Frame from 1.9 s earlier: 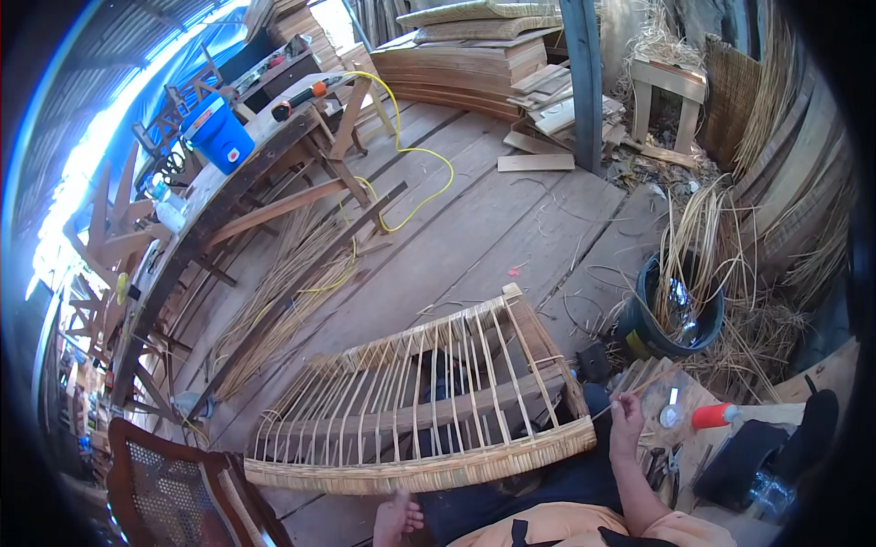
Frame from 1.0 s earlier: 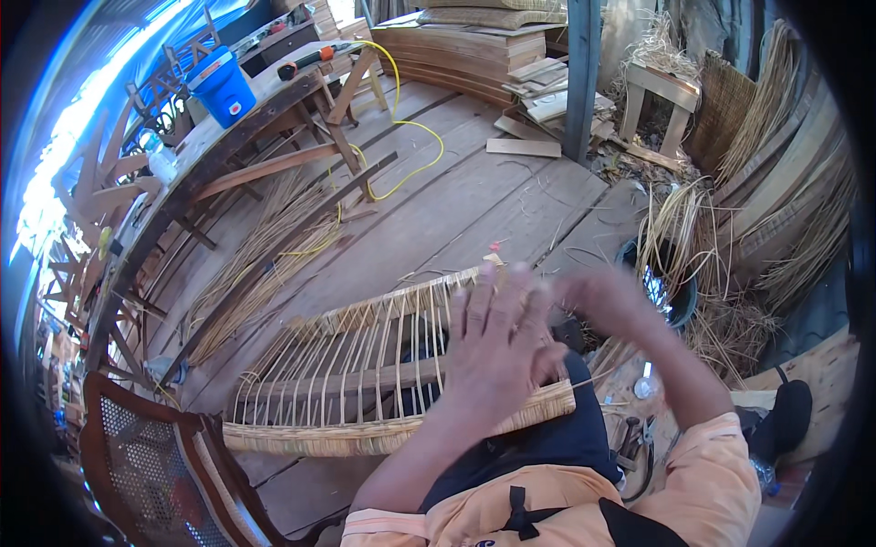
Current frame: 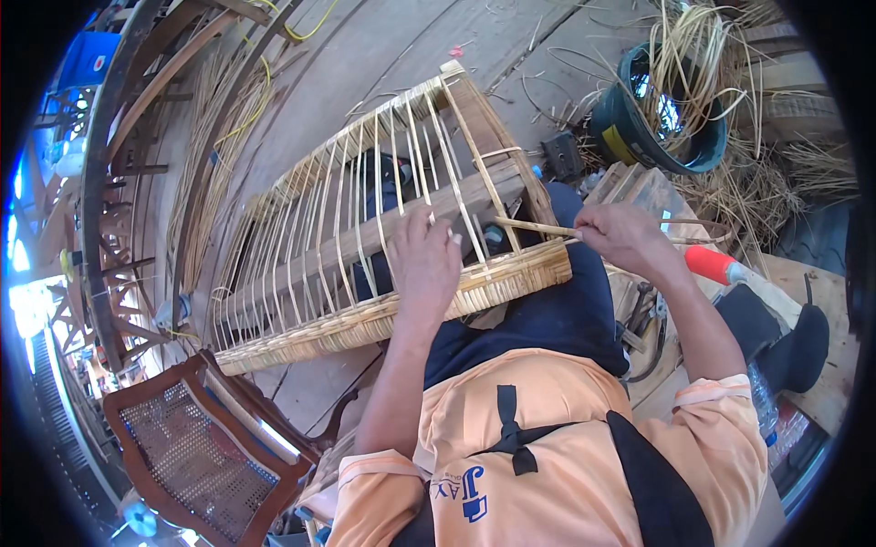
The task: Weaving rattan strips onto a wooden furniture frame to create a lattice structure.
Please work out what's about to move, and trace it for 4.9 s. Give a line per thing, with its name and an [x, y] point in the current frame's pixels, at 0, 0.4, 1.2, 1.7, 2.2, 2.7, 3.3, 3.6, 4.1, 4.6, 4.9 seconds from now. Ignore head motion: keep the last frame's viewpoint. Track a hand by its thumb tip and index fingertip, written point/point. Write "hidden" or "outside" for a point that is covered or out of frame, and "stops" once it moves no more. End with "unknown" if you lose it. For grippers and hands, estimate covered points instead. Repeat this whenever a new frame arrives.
wooden frame with rattan lattice: [383, 230] [386, 233] [371, 240] [370, 244] [365, 246] [355, 248] [345, 248] [345, 248] [334, 254] [346, 252] [355, 251]
long rattan strip: [572, 232] [567, 225] [532, 224] [502, 238] [473, 246] [449, 247] [389, 271] [318, 309] [390, 275] [354, 288] [348, 288]
left hand: [456, 240]/[446, 225] [461, 238]/[452, 242] [407, 260]/[396, 256] [413, 286]/[376, 269] [365, 279]/[360, 274] [362, 299]/[344, 281] [264, 327]/[263, 331] [225, 346]/[224, 347] [346, 288]/[324, 274] [329, 308]/[312, 294] [301, 303]/[295, 296]
right hand: [581, 230]/[583, 226] [563, 224]/[575, 222] [554, 218]/[574, 212] [527, 234]/[536, 230] [531, 228]/[544, 223] [536, 225]/[540, 222] [470, 206]/[466, 187] [298, 322]/[313, 314] [384, 279]/[407, 271] [352, 292]/[373, 287] [359, 287]/[370, 290]

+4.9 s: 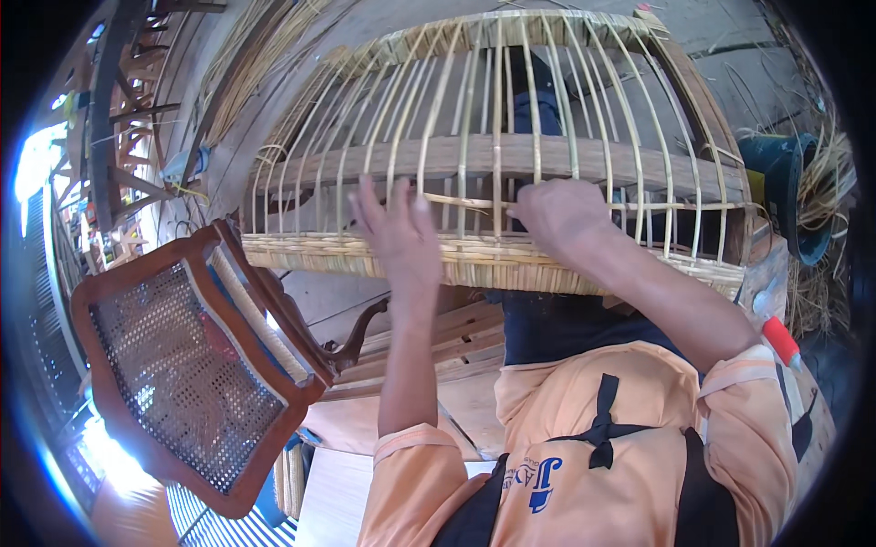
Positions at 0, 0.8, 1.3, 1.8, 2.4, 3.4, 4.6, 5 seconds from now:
wooden frame with rattan lattice: [493, 155] [538, 163] [538, 163] [538, 163] [558, 146] [583, 134] [598, 130] [592, 135]
long rattan strip: [509, 206] [594, 199] [629, 193] [495, 243] [740, 244] [724, 240] [733, 234] [734, 232]
left hand: [428, 201]/[412, 187] [379, 180]/[370, 175] [280, 179]/[306, 180] [235, 206]/[238, 213] [736, 246]/[737, 227] [720, 244]/[719, 235] [728, 234]/[727, 229] [738, 238]/[737, 232]
right hand: [529, 212]/[536, 220] [538, 189]/[537, 164] [772, 242]/[758, 251] [750, 276]/[763, 256] [698, 291]/[734, 256] [699, 283]/[740, 248] [737, 252]/[733, 244] [730, 240]/[728, 233]

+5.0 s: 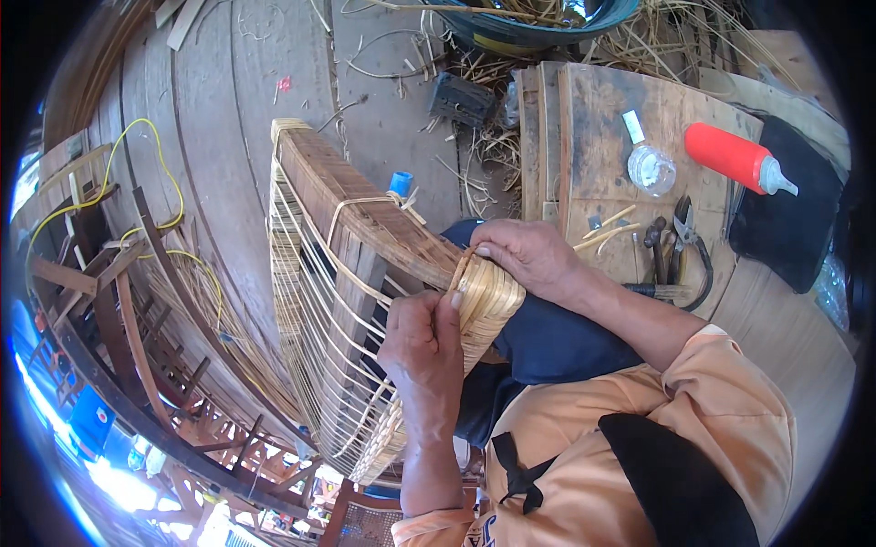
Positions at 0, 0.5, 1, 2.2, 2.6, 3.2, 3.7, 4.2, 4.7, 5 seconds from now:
wooden frame with rattan lattice: [370, 287] [360, 294] [364, 295] [226, 329] [202, 312] [198, 309] [192, 310] [193, 302] [190, 312] [188, 304]
long rattan strip: [460, 271] [446, 284] [452, 283] [142, 263] [113, 241] [88, 234] [81, 249] hidden hidden hidden
left hand: [452, 300]/[436, 310] [434, 310]/[424, 314] [439, 305]/[431, 315] [209, 399]/[148, 347] [127, 342]/[98, 302] [132, 306]/[62, 314] [128, 287]/[59, 314] [116, 272]/[54, 300] stops
right hand: [483, 255]/[478, 246] [503, 288]/[480, 262] [482, 267]/[476, 264] [141, 277]/[156, 270] [93, 255]/[106, 249] [84, 248]/[95, 252] [89, 266]/[96, 266] [117, 231]/[124, 219] [96, 253]/[113, 254] [93, 247]/[112, 232]

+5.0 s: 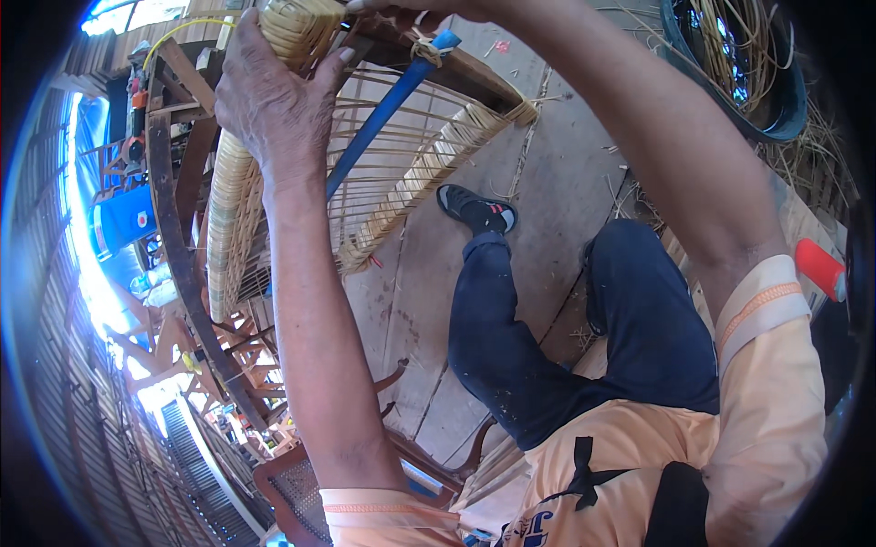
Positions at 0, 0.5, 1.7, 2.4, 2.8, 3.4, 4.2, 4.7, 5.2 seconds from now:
wooden frame with rattan lattice: [349, 153] [354, 142] [358, 149] [342, 146] [337, 135] [462, 283] [550, 241] [570, 231] [576, 233]
long rattan strip: hidden outside outside hidden hidden [503, 318] [630, 276] [631, 279] [631, 269]
left hand: [340, 53]/[256, 10] [338, 54]/[255, 21] [329, 83]/[266, 25] [260, 88]/[251, 31] [297, 91]/[256, 45] [587, 368]/[545, 322] [625, 287]/[615, 294] [620, 291]/[606, 308] [617, 277]/[604, 299]
right hand: [346, 14]/[367, 23] outside/[323, 6] outside/[335, 10] outside/[335, 2] [340, 4]/[348, 19] [622, 289]/[618, 289] [650, 293]/[646, 253] [634, 333]/[659, 257] [671, 326]/[680, 282]

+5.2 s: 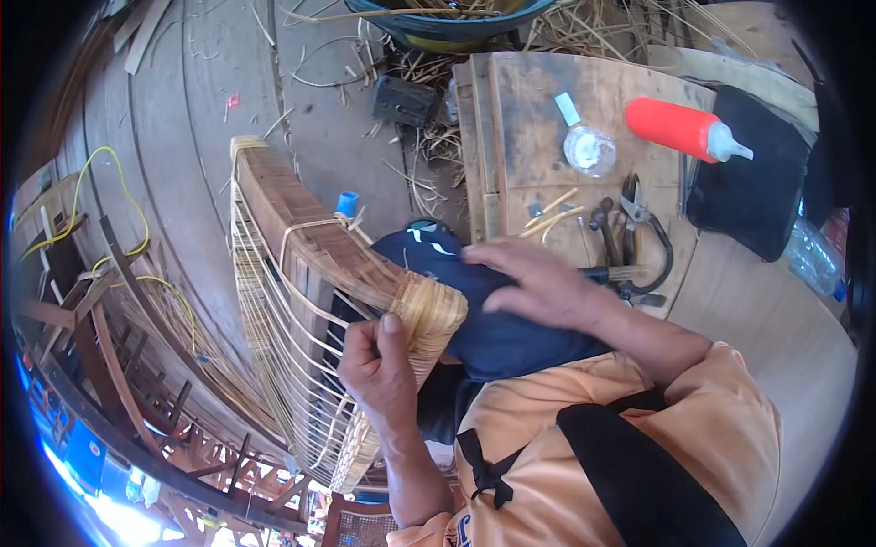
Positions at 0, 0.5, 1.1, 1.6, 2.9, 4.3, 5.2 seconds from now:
wooden frame with rattan lattice: [322, 301] [323, 300] [317, 300] [320, 301] [318, 316] [307, 364] [330, 323]
long rattan strip: [402, 290] [407, 288] [408, 286] [404, 289] [406, 294] [316, 442] [399, 320]
hammer with dark handle: [609, 239] [621, 243] [564, 263] [519, 288] [508, 314] [405, 515] [405, 515]
left hand: [386, 314]/[392, 335] [392, 312]/[401, 340] [392, 311]/[399, 337] [390, 310]/[398, 335] [394, 307]/[402, 329] [376, 369]/[353, 362] [327, 439]/[330, 437]
right hand: [497, 303]/[481, 254] [614, 258]/[623, 240] [569, 285]/[551, 276] [501, 287]/[504, 296] [507, 293]/[517, 301] [481, 237]/[455, 180] [485, 226]/[452, 166]

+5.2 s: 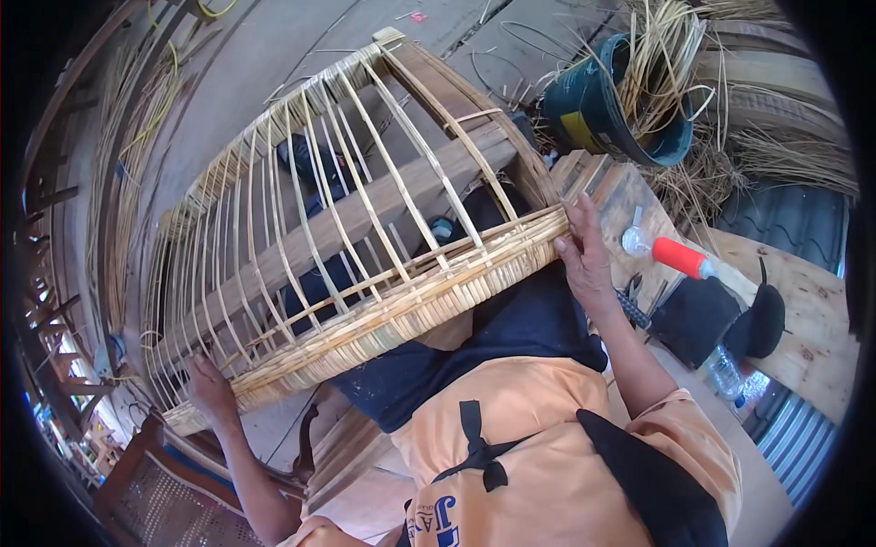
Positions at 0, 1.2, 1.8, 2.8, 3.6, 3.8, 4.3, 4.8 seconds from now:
wooden frame with rattan lattice: [363, 226] [346, 238] [335, 231] [345, 212] [327, 210] [324, 214] [304, 236] [292, 246]
long rattan strip: [363, 287] [355, 308] [355, 308] [355, 308] [354, 278] [339, 280] [301, 308] [290, 319]
black-handled metal hand tool: [584, 333] [584, 333] [584, 333] [584, 333] [605, 310] [620, 267] [513, 133] outside
left hand: [199, 355]/[199, 356] [496, 309]/[465, 244] [273, 387]/[248, 391] [327, 350]/[338, 324] [291, 343]/[275, 332] [295, 341]/[284, 342] [305, 336]/[301, 355] [304, 335]/[301, 359]
right hand: [558, 242]/[576, 195] [512, 269]/[508, 217] [577, 226]/[590, 193] [606, 187]/[606, 176] [595, 324]/[600, 312] [625, 278]/[622, 281] [564, 132]/[561, 133] [500, 31]/[525, 48]

